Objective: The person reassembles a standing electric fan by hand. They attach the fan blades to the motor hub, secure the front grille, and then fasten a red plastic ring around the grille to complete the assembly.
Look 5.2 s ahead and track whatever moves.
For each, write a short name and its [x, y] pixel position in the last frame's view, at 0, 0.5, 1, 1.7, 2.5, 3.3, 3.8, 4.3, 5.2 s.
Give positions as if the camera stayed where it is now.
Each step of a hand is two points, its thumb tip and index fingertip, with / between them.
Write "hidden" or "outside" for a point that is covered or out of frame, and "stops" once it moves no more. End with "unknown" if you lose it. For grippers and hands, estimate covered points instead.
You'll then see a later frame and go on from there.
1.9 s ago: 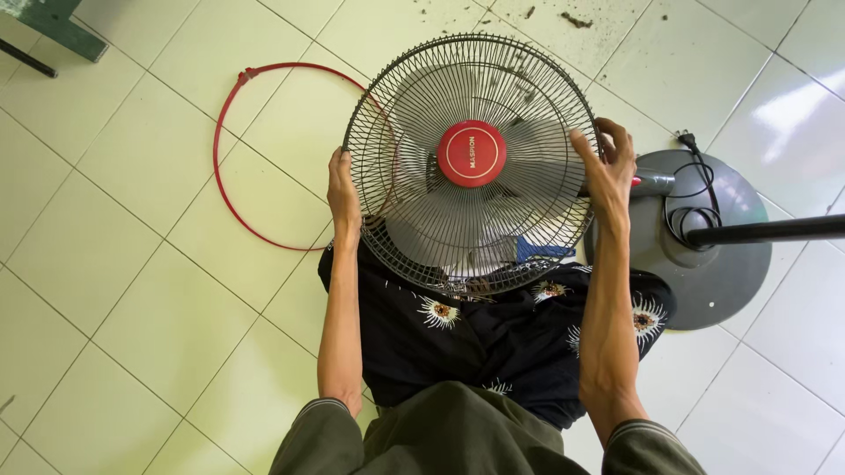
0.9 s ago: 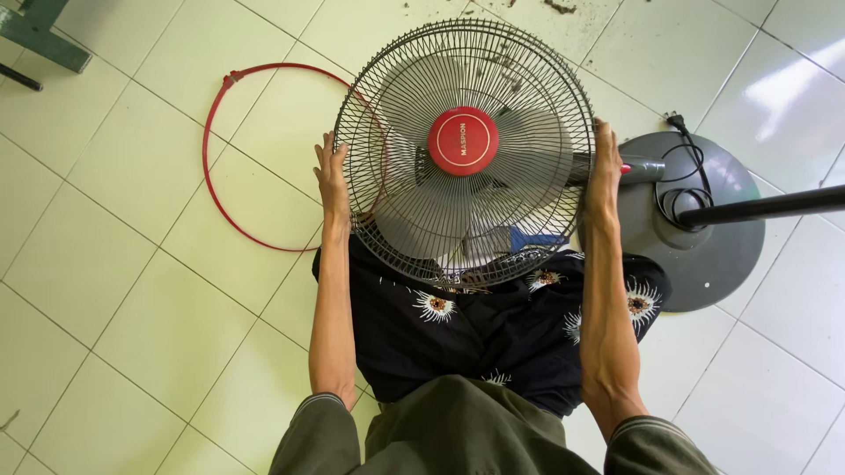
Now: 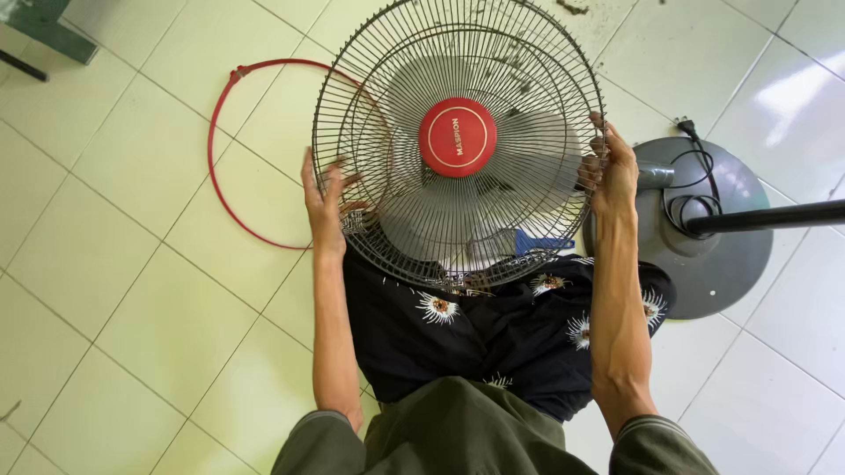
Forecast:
wire front fan grille with red cap: [457, 137] [460, 144] [456, 136] [450, 119] [449, 127] [470, 147] stops
left hand: [324, 167]/[311, 144] [489, 192]/[467, 123] [484, 174]/[464, 99] [482, 156]/[454, 82] [477, 164]/[445, 97] [493, 185]/[478, 120] [343, 154]/[327, 144] [318, 143]/[337, 123] [346, 128]/[334, 120]
right hand: [608, 132]/[593, 113] [619, 120]/[600, 106] [633, 128]/[603, 110] [499, 188]/[506, 165] [512, 290]/[523, 261] [564, 122]/[600, 93] [573, 135]/[608, 116] [577, 138]/[605, 121] [599, 141]/[605, 126]

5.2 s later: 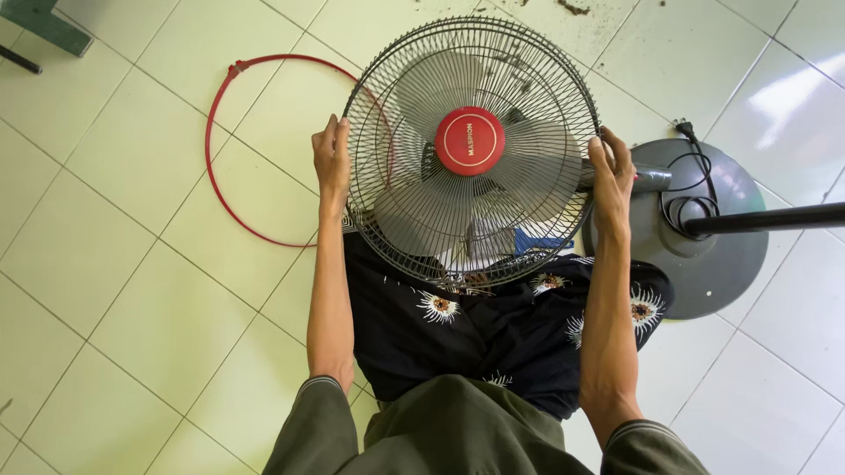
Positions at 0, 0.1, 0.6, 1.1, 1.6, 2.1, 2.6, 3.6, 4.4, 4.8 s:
red plastic ring: [298, 150] [298, 150] [298, 150] [298, 150] [298, 150] [298, 150] [298, 150] [309, 150] [237, 119] [373, 50]
left hand: [349, 121]/[336, 114] [350, 119]/[338, 115] [361, 125]/[341, 116] [359, 121]/[345, 108] [357, 124]/[344, 112] [326, 130]/[332, 116] [298, 158]/[279, 140] [342, 250]/[334, 235] [229, 186]/[155, 187] [329, 191]/[261, 166]
right hand: [598, 139]/[604, 126] [617, 141]/[603, 129] [593, 140]/[603, 135] [590, 138]/[604, 141] [589, 130]/[614, 124] [580, 119]/[604, 110] [382, 124]/[403, 76] [344, 245]/[341, 226] [269, 173]/[269, 175] [380, 200]/[365, 191]

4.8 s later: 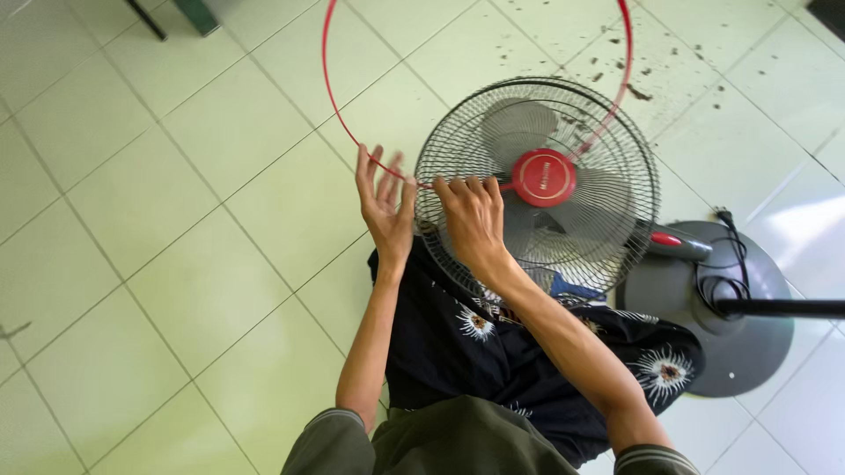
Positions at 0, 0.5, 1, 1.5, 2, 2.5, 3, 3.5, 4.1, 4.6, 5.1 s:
red plastic ring: [475, 73] [557, 156] [542, 141] [521, 203] [545, 214] [605, 227] [554, 160] [590, 262] [580, 292] [584, 293] [574, 293]
left hand: [414, 178]/[362, 143] [458, 200]/[428, 166] [414, 136]/[426, 122] [398, 199]/[418, 187] [387, 181]/[423, 180] [650, 157]/[644, 118] [663, 14]/outside [602, 186]/[590, 162] [579, 262]/[579, 230] [572, 257]/[588, 216] [575, 260]/[590, 221]
right hand: [452, 198]/[442, 187] [509, 254]/[501, 236] [516, 288]/[498, 260] [623, 129]/[705, 89] [698, 161]/[725, 151] [779, 166]/[834, 134] [729, 10]/[734, 23] [604, 189]/[621, 157] [598, 261]/[612, 224] [584, 260]/[603, 256] [551, 250]/[545, 240]

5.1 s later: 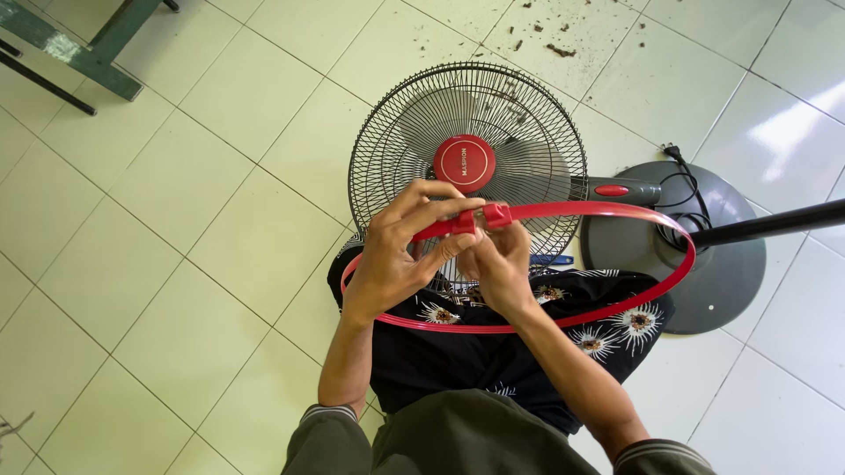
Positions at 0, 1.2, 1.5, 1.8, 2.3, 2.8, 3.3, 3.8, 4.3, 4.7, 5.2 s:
red plastic ring: [516, 269] [513, 252] [514, 237] [515, 231] [515, 213] [500, 220] [484, 244] [508, 247] [494, 244] [479, 248] [485, 255]
left hand: [477, 242]/[479, 201] [462, 209]/[459, 171] [464, 188]/[463, 152] [459, 169]/[467, 136] [423, 170]/[424, 154] [388, 146]/[390, 120] [427, 161]/[428, 141] [442, 189]/[443, 161] [436, 159]/[427, 146] [426, 144]/[423, 134] [449, 158]/[439, 146]
right hand: [476, 234]/[470, 226] [485, 206]/[466, 191] [475, 188]/[500, 161] [476, 157]/[474, 124] [489, 111]/[487, 98] [507, 76]/[513, 73] [519, 154]/[544, 130] [505, 153]/[504, 135] [479, 141]/[487, 130] [498, 136]/[504, 128] [478, 155]/[488, 150]

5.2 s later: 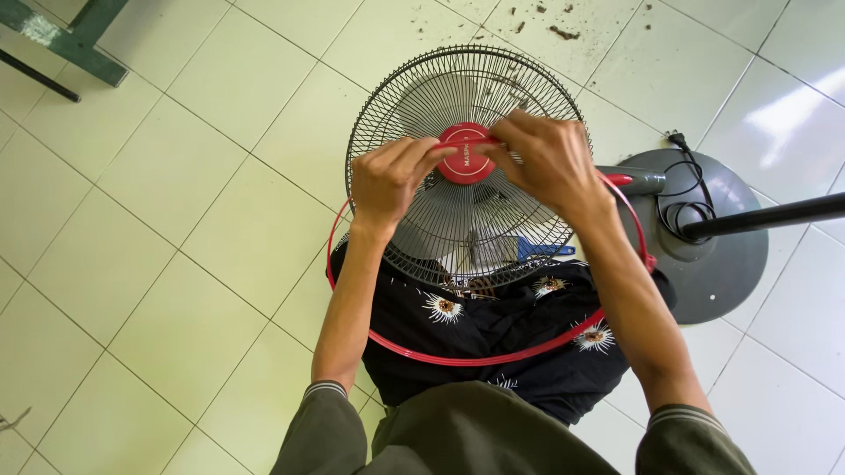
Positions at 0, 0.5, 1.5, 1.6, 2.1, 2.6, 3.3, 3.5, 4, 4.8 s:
red plastic ring: [488, 251] [489, 249] [486, 249] [494, 246] [501, 240] [522, 239] [524, 233] [521, 231] [526, 236] [537, 230]
left hand: [452, 150]/[443, 137] [434, 156]/[427, 140] [447, 149]/[441, 132] [437, 143]/[431, 130] [439, 145]/[444, 126] [431, 142]/[431, 125] [443, 131]/[442, 111] [452, 137]/[438, 129] [456, 146]/[457, 124] [453, 152]/[450, 132]
right hand: [482, 147]/[493, 142] [510, 147]/[526, 150] [484, 145]/[484, 132] [502, 132]/[510, 130] [498, 132]/[504, 123] [500, 120]/[502, 119] [503, 110]/[516, 110] [495, 127]/[511, 113] [478, 130]/[480, 118] [473, 138]/[475, 126]

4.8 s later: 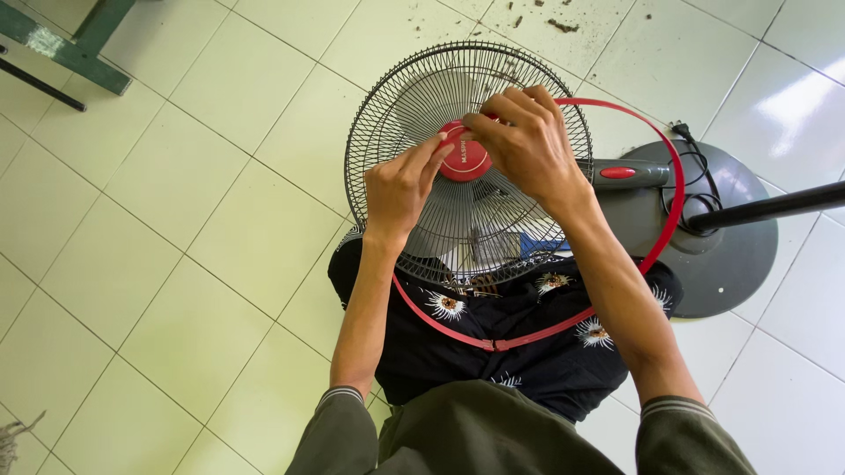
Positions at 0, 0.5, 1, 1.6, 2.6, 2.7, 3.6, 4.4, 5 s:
red plastic ring: [533, 223] [540, 212] [548, 201] [549, 206] [534, 225] [538, 227] [518, 208] [554, 220] [547, 214]
left hand: [447, 146]/[443, 126] [434, 155]/[430, 130] [435, 160]/[426, 156] [441, 166]/[433, 153] [446, 185]/[460, 207] [456, 183]/[456, 217] [435, 170]/[443, 196] [443, 168]/[437, 152] [425, 169]/[418, 151]
right hand: [466, 131]/[468, 119] [471, 118]/[479, 105] [488, 111]/[491, 93] [456, 138]/[453, 127] [524, 97]/[520, 90] [530, 96]/[525, 89] [507, 115]/[500, 91] [463, 146]/[476, 133] [485, 117]/[502, 108]

